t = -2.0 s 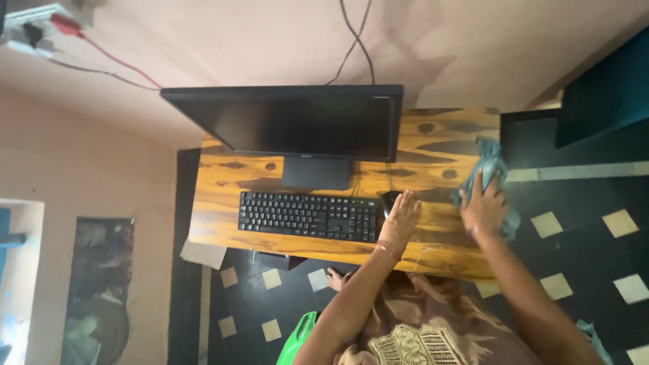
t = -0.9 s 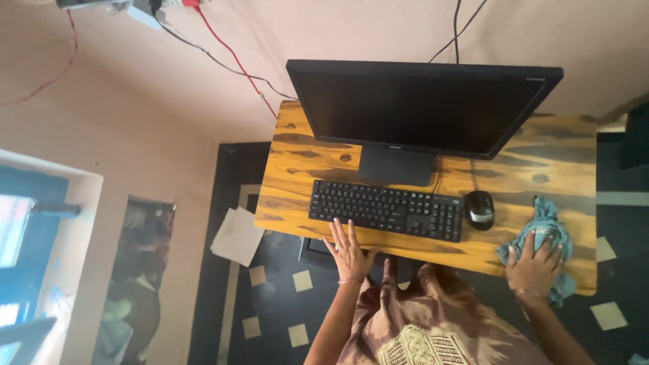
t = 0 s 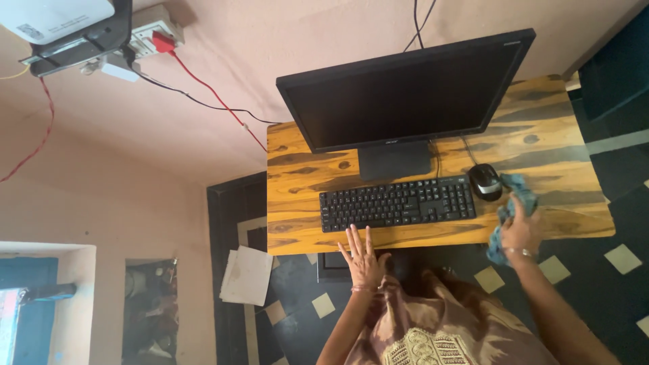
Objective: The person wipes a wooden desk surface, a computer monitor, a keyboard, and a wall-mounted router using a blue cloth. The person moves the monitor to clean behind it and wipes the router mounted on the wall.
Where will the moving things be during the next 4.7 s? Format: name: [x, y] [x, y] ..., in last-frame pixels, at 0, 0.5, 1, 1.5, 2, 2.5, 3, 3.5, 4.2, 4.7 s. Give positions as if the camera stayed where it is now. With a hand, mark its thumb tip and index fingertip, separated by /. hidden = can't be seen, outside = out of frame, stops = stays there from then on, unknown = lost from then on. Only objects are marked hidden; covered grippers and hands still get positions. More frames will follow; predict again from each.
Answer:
blue cloth: [513, 208] [510, 180] [518, 177] [561, 170] [573, 166] [527, 116] [569, 167] [589, 160] [500, 239] [333, 247]
black computer mouse: [485, 182] [487, 175] [498, 175] [503, 181] stops
left hand: [390, 253]/[366, 226] [401, 256]/[375, 230] [427, 255]/[402, 226] [436, 253]/[409, 225] [470, 252]/[446, 217] [516, 246]/[508, 217] [516, 262]/[507, 223] [505, 267]/[497, 228] [427, 268]/[422, 245] [316, 264]/[294, 240]
right hand: [506, 217]/[514, 192] [482, 185]/[492, 166] [492, 187]/[494, 170] [543, 175]/[561, 150] [545, 173]/[554, 144] [490, 120]/[499, 96] [543, 177]/[556, 152] [563, 167]/[580, 139] [494, 256]/[491, 234] [343, 265]/[331, 250]

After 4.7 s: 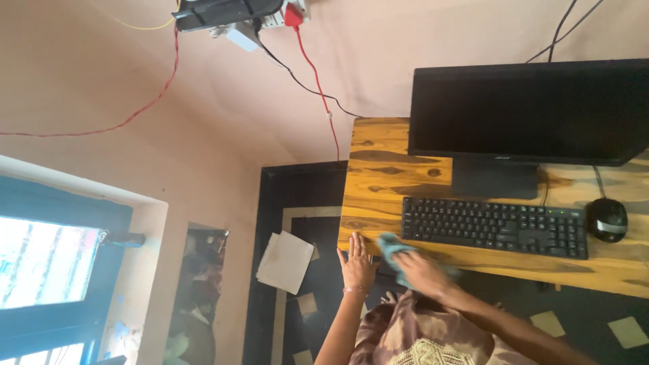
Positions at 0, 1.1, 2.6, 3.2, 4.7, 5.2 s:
blue cloth: [400, 251] [358, 206] [385, 158] [467, 167] [514, 177] [459, 176]
left hand: [380, 264]/[361, 235] [370, 254]/[357, 234] [379, 260]/[365, 237] [375, 268]/[364, 242] [369, 271]/[363, 248] [446, 272]/[395, 236]
right hand: [407, 272]/[397, 254] [358, 231]/[347, 219] [376, 186]/[372, 167] [484, 183]/[470, 169] [517, 193]/[510, 180] [474, 200]/[462, 186]

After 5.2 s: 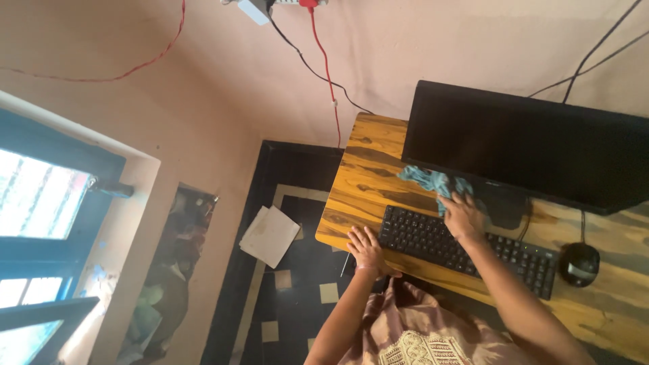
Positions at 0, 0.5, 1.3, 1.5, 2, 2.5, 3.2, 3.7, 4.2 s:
blue cloth: [439, 184] [439, 177] [388, 136] [375, 153] [385, 132] [353, 191] [382, 166] [396, 123] [363, 181]
left hand: [402, 272]/[364, 228] [416, 266]/[370, 225] [417, 263]/[376, 224] [400, 255]/[379, 222] [415, 262]/[382, 217] [417, 263]/[388, 221] [409, 249]/[394, 222] [375, 231]/[342, 202] [374, 223]/[359, 203]
right hand: [448, 210]/[440, 194] [431, 187]/[429, 169] [382, 154]/[379, 141] [364, 175]/[362, 158] [374, 146]/[374, 132] [352, 209]/[345, 192] [369, 188]/[370, 168] [382, 140]/[388, 123] [331, 203]/[345, 201]

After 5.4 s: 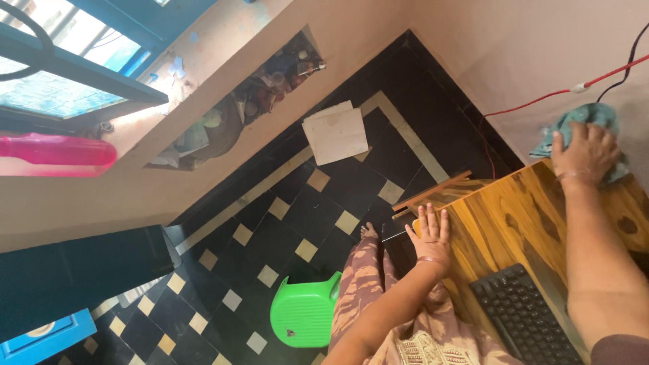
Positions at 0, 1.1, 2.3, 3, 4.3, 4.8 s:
blue cloth: [584, 132] [501, 199] [521, 212] [554, 269] [543, 223] [451, 261]
left hand: [445, 253]/[442, 209] [448, 276]/[424, 232] [422, 258]/[410, 235] [420, 259]/[408, 238] [419, 260]/[407, 237] [428, 284]/[418, 245]
right hand: [551, 131]/[569, 125] [472, 208]/[495, 192] [499, 228]/[514, 205] [544, 282]/[558, 261] [519, 241]/[539, 225] [446, 279]/[435, 261]

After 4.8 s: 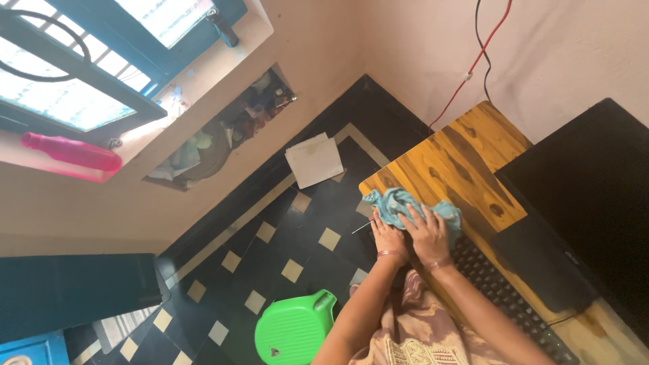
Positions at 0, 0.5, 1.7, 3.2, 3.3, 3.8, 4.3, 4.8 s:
blue cloth: [414, 211] [482, 243] [514, 220] [554, 254] [550, 254] [532, 242] [545, 253] [490, 218]
left hand: [406, 247]/[392, 213] [414, 245]/[409, 216] [431, 283]/[433, 258] [436, 288]/[429, 271] [437, 289]/[430, 273] [437, 290]/[429, 273] [438, 297]/[431, 277] [438, 313]/[432, 274]
right hand: [413, 228]/[401, 214] [480, 265]/[475, 245] [509, 235]/[503, 213] [553, 264]/[564, 267] [547, 271]/[565, 261] [519, 255]/[534, 236] [533, 280]/[542, 257] [495, 247]/[488, 224]

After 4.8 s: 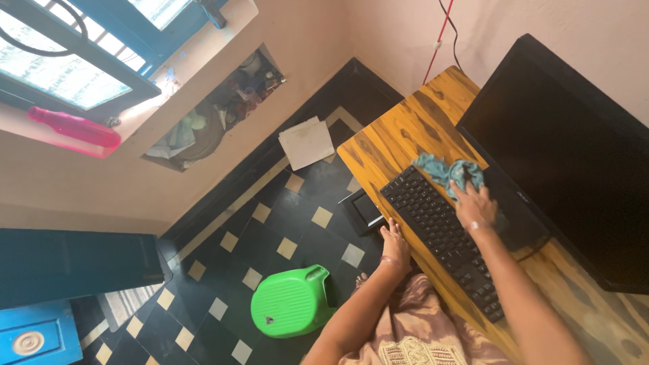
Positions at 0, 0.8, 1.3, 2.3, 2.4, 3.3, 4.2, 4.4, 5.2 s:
blue cloth: [454, 174] [628, 156] [482, 117] [612, 208] [611, 218] [564, 227] [620, 120] [627, 123] [575, 85]
left hand: [406, 267]/[401, 232] [405, 266]/[401, 232] [403, 261]/[402, 237] [595, 166]/outside [599, 157]/outside [571, 159]/outside [550, 180]/[570, 128] [516, 206]/[517, 160] [495, 246]/[487, 204]
right hand: [460, 202]/[453, 181] [624, 220]/[645, 198] [473, 137]/[463, 119] [557, 205]/[568, 192] [572, 224]/[583, 215] [535, 230]/[531, 218] [588, 133]/[607, 106] [604, 149]/[613, 129] [559, 102]/[556, 86]

